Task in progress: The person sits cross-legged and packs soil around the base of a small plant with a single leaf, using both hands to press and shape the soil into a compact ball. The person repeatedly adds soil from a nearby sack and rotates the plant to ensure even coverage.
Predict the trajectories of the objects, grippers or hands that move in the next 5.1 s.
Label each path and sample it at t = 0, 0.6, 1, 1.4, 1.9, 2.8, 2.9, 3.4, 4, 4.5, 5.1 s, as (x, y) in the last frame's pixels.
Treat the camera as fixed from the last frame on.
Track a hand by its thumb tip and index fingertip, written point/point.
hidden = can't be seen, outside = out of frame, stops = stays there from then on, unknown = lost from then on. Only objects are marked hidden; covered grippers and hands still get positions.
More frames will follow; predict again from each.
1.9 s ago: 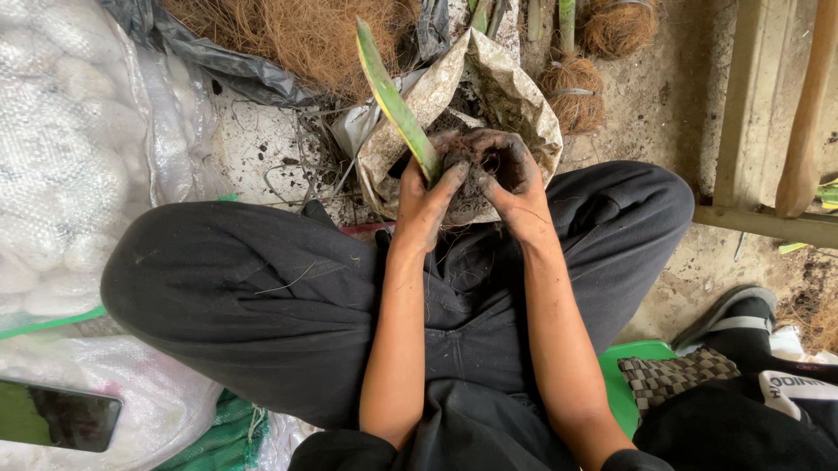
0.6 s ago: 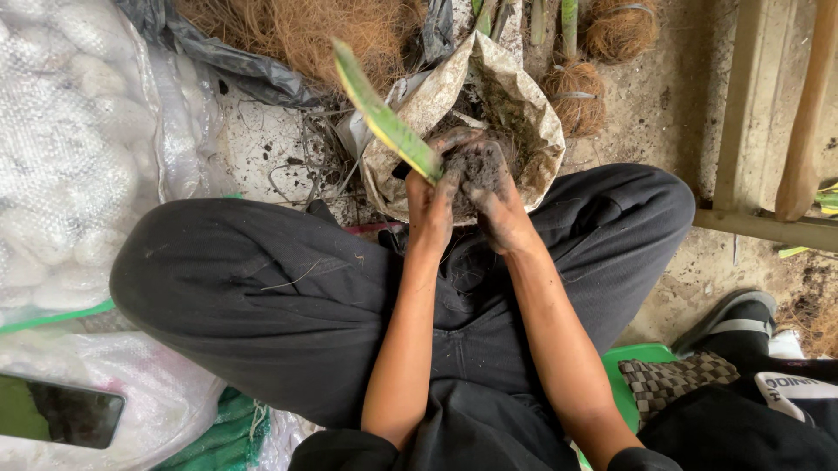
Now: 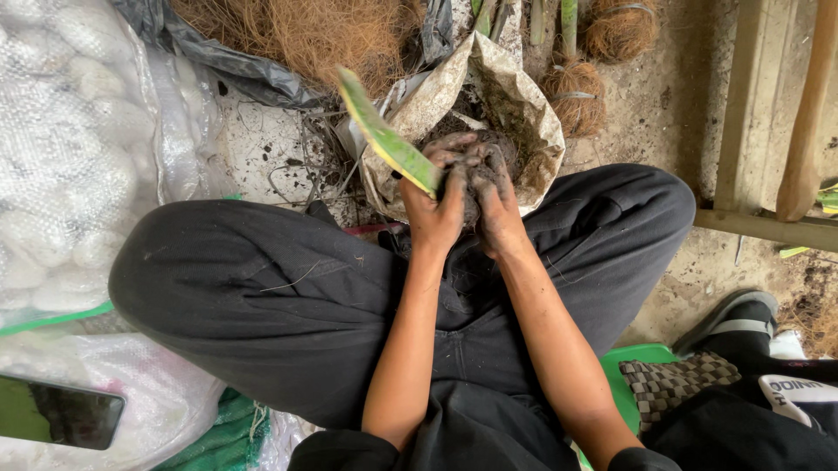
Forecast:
single-leaf plant with soil ball: (463, 186) (456, 193) (463, 192) (459, 188) (459, 187) (473, 195) (475, 192) (473, 196) (480, 195) (470, 197) (475, 192)
left hand: (456, 170)/(463, 146) (441, 178)/(438, 147) (469, 174)/(453, 140) (441, 156)/(432, 140) (442, 161)/(442, 150) (455, 162)/(442, 130) (464, 155)/(458, 128) (462, 166)/(470, 157) (469, 163)/(441, 123) (449, 163)/(451, 147) (470, 165)/(470, 147)
right hand: (479, 174)/(482, 144) (486, 178)/(474, 147) (500, 165)/(491, 134) (510, 164)/(487, 137) (471, 188)/(475, 157) (495, 184)/(476, 175) (507, 182)/(487, 168) (527, 170)/(504, 124) (476, 187)/(469, 175) (513, 180)/(502, 134) (498, 194)/(475, 180)

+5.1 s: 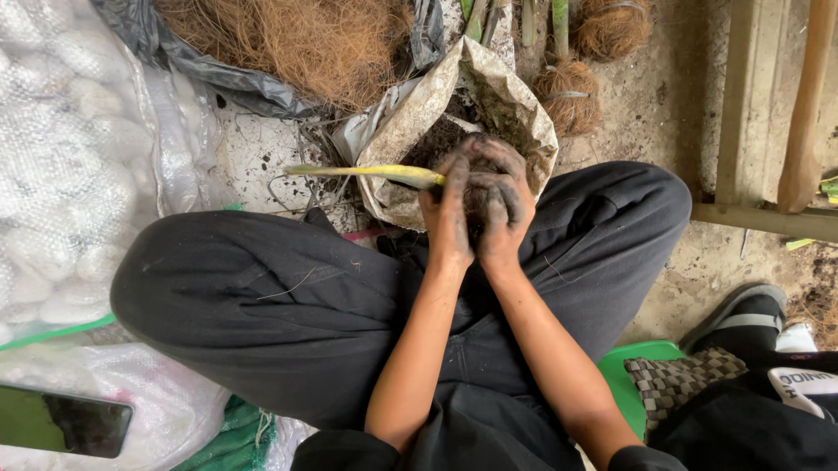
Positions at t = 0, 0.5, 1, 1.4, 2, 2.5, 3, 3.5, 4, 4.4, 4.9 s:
single-leaf plant with soil ball: (473, 194) (473, 201) (471, 202) (463, 202) (487, 208) (469, 202) (473, 202) (478, 203) (465, 202) (480, 205) (477, 204)
left hand: (466, 168)/(467, 149) (465, 178)/(474, 181) (478, 196)/(451, 142) (432, 177)/(447, 164) (496, 188)/(503, 187) (440, 162)/(462, 139) (464, 176)/(471, 163) (497, 181)/(469, 136) (454, 174)/(469, 164) (481, 191)/(485, 183) (470, 172)/(437, 143)
right hand: (494, 195)/(472, 182) (485, 178)/(484, 144) (489, 184)/(470, 188) (492, 185)/(466, 179) (538, 170)/(480, 131) (500, 193)/(486, 176) (505, 168)/(489, 143) (503, 170)/(464, 165) (491, 191)/(467, 181) (516, 167)/(494, 125) (491, 184)/(470, 183)

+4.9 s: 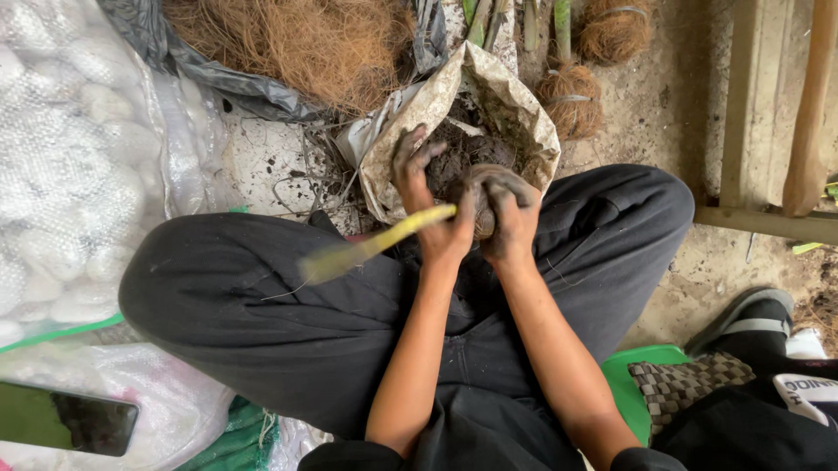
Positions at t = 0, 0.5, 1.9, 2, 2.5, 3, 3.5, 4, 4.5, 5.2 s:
left hand: (472, 175)/(440, 146) (450, 180)/(453, 173) (496, 192)/(496, 185) (508, 203)/(505, 192) (484, 186)/(423, 138) (487, 190)/(495, 182) (483, 186)/(459, 136) (455, 185)/(459, 174) (512, 203)/(511, 185) (446, 179)/(457, 168)
right hand: (493, 187)/(473, 186) (519, 187)/(463, 170) (524, 160)/(489, 132) (523, 153)/(508, 128) (488, 183)/(473, 187) (531, 186)/(514, 127) (492, 183)/(470, 184) (476, 191)/(460, 160) (539, 161)/(485, 138) (509, 201)/(476, 163)

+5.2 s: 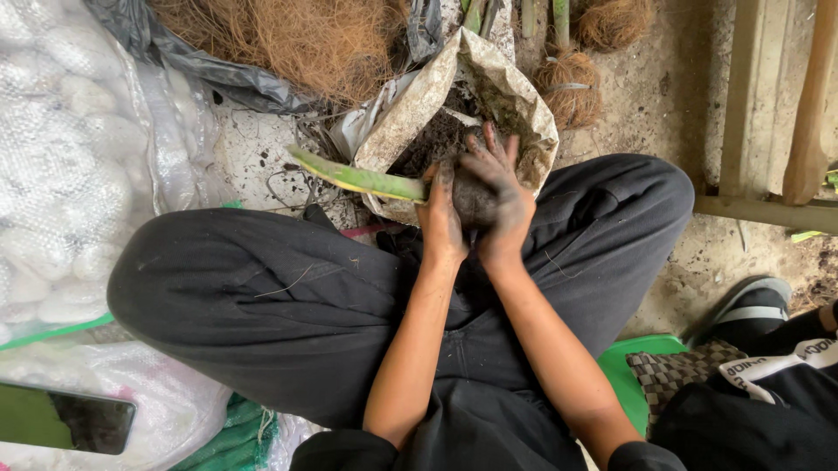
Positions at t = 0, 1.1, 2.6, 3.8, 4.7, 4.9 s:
single-leaf plant with soil ball: (469, 196) (477, 202) (479, 202) (465, 198) (407, 188) (414, 188)
left hand: (443, 170)/(454, 159) (456, 169)/(470, 154) (480, 174)/(454, 148) (446, 171)/(461, 148) (385, 161)/(379, 152) (396, 155)/(398, 151)
right hand: (507, 193)/(472, 154) (513, 181)/(477, 167) (496, 181)/(473, 155) (495, 199)/(469, 160) (459, 177)/(463, 153) (492, 158)/(498, 140)

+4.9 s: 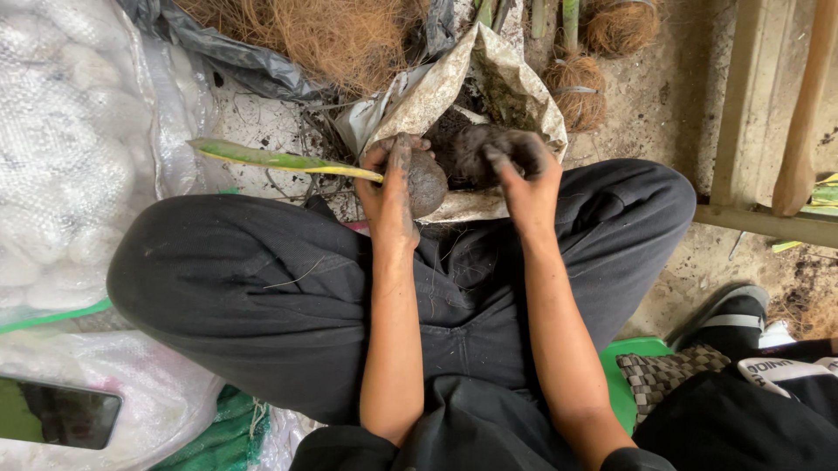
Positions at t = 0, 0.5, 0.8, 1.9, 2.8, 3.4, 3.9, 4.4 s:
single-leaf plant with soil ball: (416, 183) (445, 180) (462, 176) (484, 195) (461, 195) (488, 192) stops
clump of dark soil: (477, 154) (502, 155) (485, 159) hidden hidden hidden hidden hidden
left hand: (400, 149)/(402, 146) (405, 157)/(442, 150) (444, 156)/(454, 145) (482, 195)/(480, 141) (447, 167)/(432, 158) (499, 186)/(502, 166) (510, 190)/(443, 114) (481, 173)/(488, 161)
right hand: (495, 157)/(502, 139) (530, 161)/(542, 150) (497, 167)/(501, 162) (502, 171)/(487, 159) (478, 183)/(470, 145) (537, 145)/(496, 118) (514, 171)/(484, 165) (541, 171)/(518, 133)

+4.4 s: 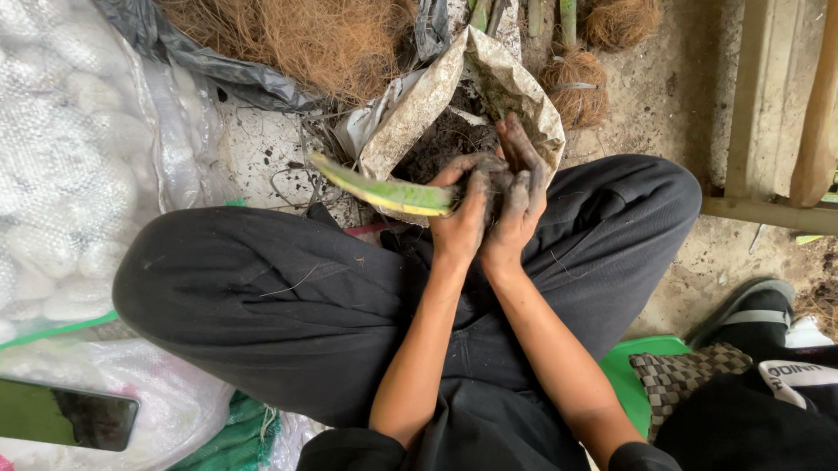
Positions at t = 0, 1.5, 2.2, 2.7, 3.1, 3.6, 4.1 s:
single-leaf plant with soil ball: (484, 196) (485, 199) (482, 195) (486, 193) (478, 191) (490, 193) (483, 172)
left hand: (482, 174)/(489, 162) (484, 185)/(488, 134) (466, 165)/(493, 152) (486, 187)/(478, 148) (451, 165)/(466, 146) (495, 178)/(488, 156) (469, 142)/(473, 137)
right hand: (540, 171)/(516, 133) (558, 162)/(501, 135) (513, 192)/(497, 184) (507, 175)/(495, 139) (522, 183)/(493, 156) (528, 153)/(481, 142) (518, 150)/(495, 122)

